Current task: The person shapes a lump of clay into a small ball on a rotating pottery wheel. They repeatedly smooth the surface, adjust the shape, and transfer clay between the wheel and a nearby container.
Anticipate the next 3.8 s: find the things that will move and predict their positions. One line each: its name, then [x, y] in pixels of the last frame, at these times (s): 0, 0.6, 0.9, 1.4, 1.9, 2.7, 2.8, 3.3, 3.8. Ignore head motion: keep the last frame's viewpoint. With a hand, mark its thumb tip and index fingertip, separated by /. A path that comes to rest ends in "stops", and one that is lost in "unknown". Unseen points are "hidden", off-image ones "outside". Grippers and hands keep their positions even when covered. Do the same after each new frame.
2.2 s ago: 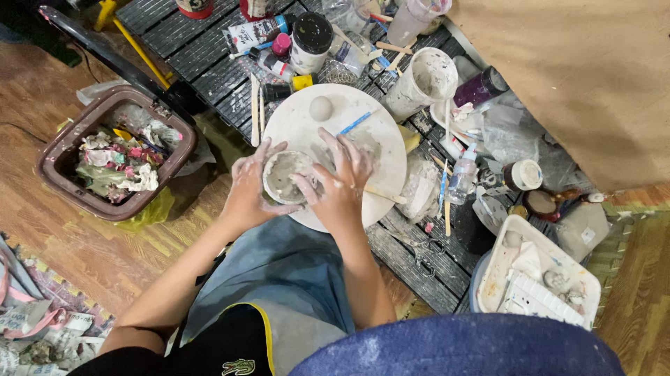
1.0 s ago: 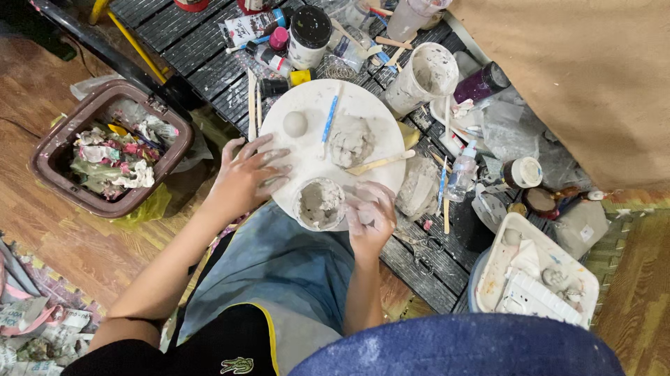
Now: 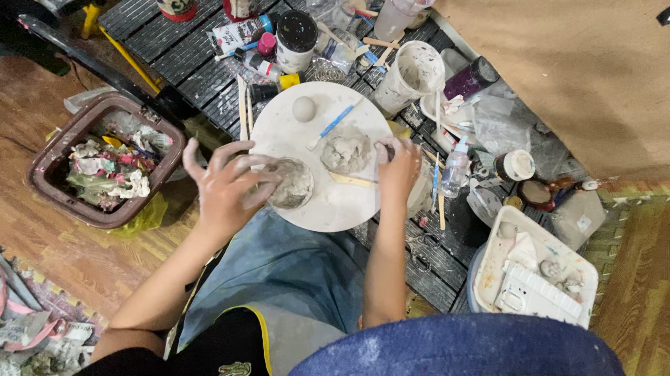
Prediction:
short round tub of clay: [289, 184] [286, 188] [282, 172] [281, 157] [279, 168] [285, 174] [286, 174] [286, 174] [283, 169]
left hand: [278, 181]/[275, 178] [292, 220]/[256, 173] [287, 201]/[246, 152] [277, 184]/[243, 137] [279, 205]/[256, 149] [280, 208]/[262, 154] [279, 206]/[263, 153] [271, 199]/[265, 154] [266, 196]/[258, 159]
right hand: [379, 148]/[384, 144] [311, 209]/[306, 200] [313, 212]/[312, 204] [285, 200]/[285, 194] [318, 196]/[318, 196] [287, 206]/[318, 153] [277, 212]/[315, 156] [282, 202]/[317, 152] [278, 195]/[311, 151]

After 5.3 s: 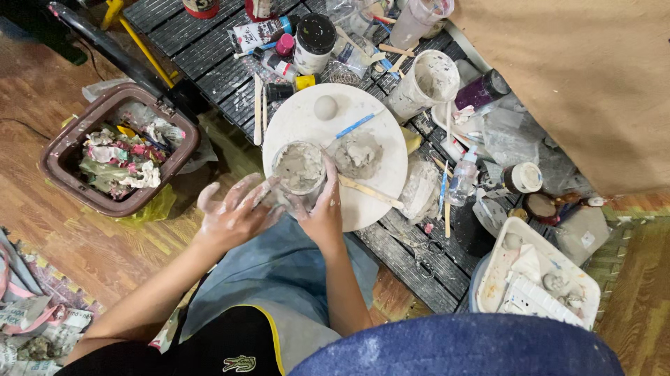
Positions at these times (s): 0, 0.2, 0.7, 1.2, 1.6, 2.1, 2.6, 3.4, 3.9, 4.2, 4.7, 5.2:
left hand: [279, 203]/[275, 188] [264, 187]/[254, 172] [272, 186]/[259, 168] [274, 197]/[263, 177] [271, 192]/[271, 181] [274, 198]/[269, 182] [280, 202]/[273, 180] [279, 202]/[266, 187] [278, 200]/[264, 178] [277, 201]/[267, 188] [277, 196]/[266, 181] [271, 158]/[279, 133]

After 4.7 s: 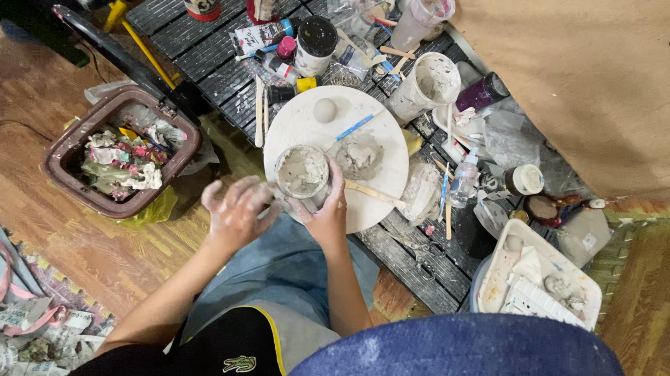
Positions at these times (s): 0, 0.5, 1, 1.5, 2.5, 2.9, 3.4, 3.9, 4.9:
short round tub of clay: [303, 172] [303, 175] [306, 169] [305, 171] [306, 171] [307, 170] [307, 171] [309, 172] [306, 153]
left hand: [278, 196]/[267, 182] [273, 159]/[280, 134] [280, 188]/[270, 148] [298, 202]/[295, 133] [307, 208]/[288, 141] [311, 205]/[285, 141] [312, 202]/[286, 146] [314, 201]/[286, 147] [300, 185]/[276, 126]
right hand: [289, 197]/[332, 158] [292, 200]/[339, 161] [302, 196]/[345, 171] [309, 199]/[354, 180] [321, 202]/[339, 195] [317, 198]/[330, 191] [314, 198]/[327, 191] [317, 197]/[326, 192] [350, 173]/[367, 146]

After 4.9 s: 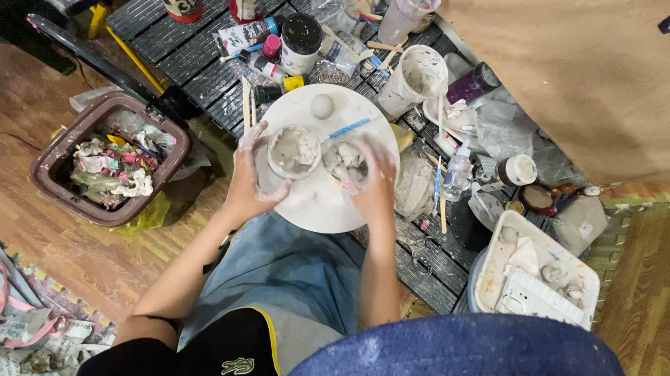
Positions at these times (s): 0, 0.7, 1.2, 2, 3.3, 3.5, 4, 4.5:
small smooth clay ball: [322, 106] [322, 106] [322, 106] [358, 209] [336, 211] [348, 208] [378, 200] [363, 196]
short round tub of clay: [294, 153] [389, 165] stops
rough lump of grey clay: [344, 161] [338, 169] [321, 171] stops
blue sculpting tool: [350, 127] [350, 127] [350, 127] [350, 127] [350, 127] [350, 127] [330, 210] [299, 162]
left hand: [289, 184]/[261, 126] [319, 225]/[325, 207] [299, 207]/[300, 189] [321, 229]/[321, 206] [328, 221]/[314, 181] [319, 219]/[315, 185] [301, 228]/[311, 198] [276, 161]/[272, 140]
right hand: [339, 170]/[354, 143] [320, 157]/[332, 158] [348, 182]/[360, 157] [333, 218]/[356, 200] [327, 218]/[337, 191] [337, 212]/[351, 190] [373, 200]/[384, 183] [355, 194]/[365, 174]

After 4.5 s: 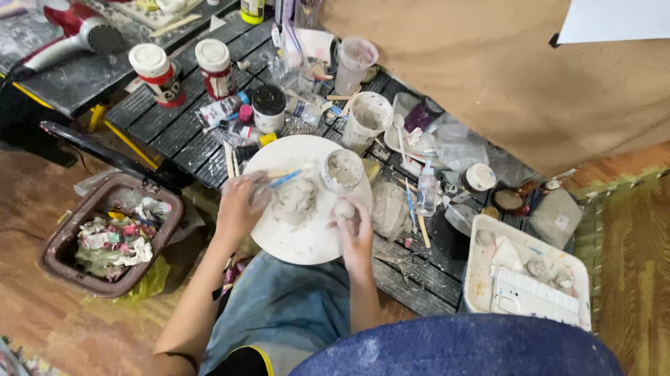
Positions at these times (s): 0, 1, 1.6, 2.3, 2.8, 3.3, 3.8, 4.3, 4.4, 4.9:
small smooth clay ball: [344, 211] [307, 233] [302, 235] [342, 220] [346, 213] [346, 213] [346, 213] [346, 213] [343, 215] [328, 222]
rough lump of grey clay: [295, 200] [295, 200] [295, 200] [305, 191] [312, 187] [304, 194] [293, 196] [297, 192] [299, 197] [311, 192]
left hand: [268, 192]/[263, 173] [295, 219]/[311, 210] [290, 209]/[315, 205] [315, 201]/[311, 173] [324, 185]/[318, 178] [301, 195]/[302, 174] [265, 195]/[268, 182] [271, 202]/[269, 179] [285, 205]/[279, 181] [318, 201]/[311, 176]
right hand: [340, 215]/[348, 197] [303, 229]/[303, 199] [298, 251]/[305, 222] [337, 233]/[359, 207] [375, 231]/[397, 214] [331, 209]/[342, 192] [285, 196]/[300, 174] [285, 197]/[312, 171] [312, 199]/[334, 182] [321, 214]/[333, 206]

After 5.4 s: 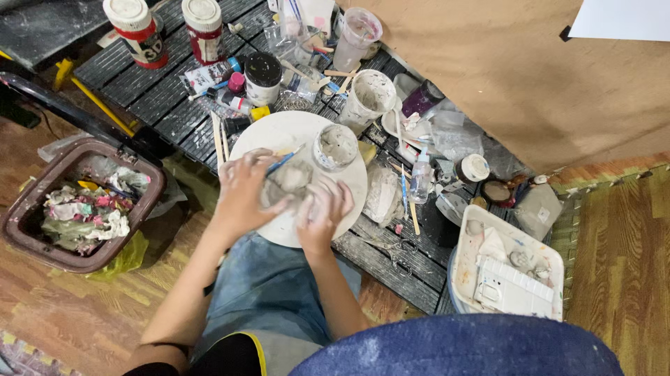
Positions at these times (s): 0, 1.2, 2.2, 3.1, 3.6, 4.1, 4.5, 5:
small smooth clay ball: [317, 208] [351, 196] [338, 219] [334, 225] [336, 225] [330, 232] [333, 237] [330, 240]
left hand: [290, 203]/[274, 160] [272, 183]/[267, 166] [322, 210]/[338, 217] [320, 214]/[339, 226] [321, 216]/[339, 214] [321, 226]/[334, 224] [323, 227]/[335, 222] [322, 232]/[333, 230]
right hand: [308, 194]/[314, 184] [341, 201]/[361, 182] [332, 234]/[341, 202] [323, 236]/[336, 206] [324, 236]/[339, 206] [318, 247]/[331, 211] [321, 234]/[330, 214] [315, 237]/[325, 216]

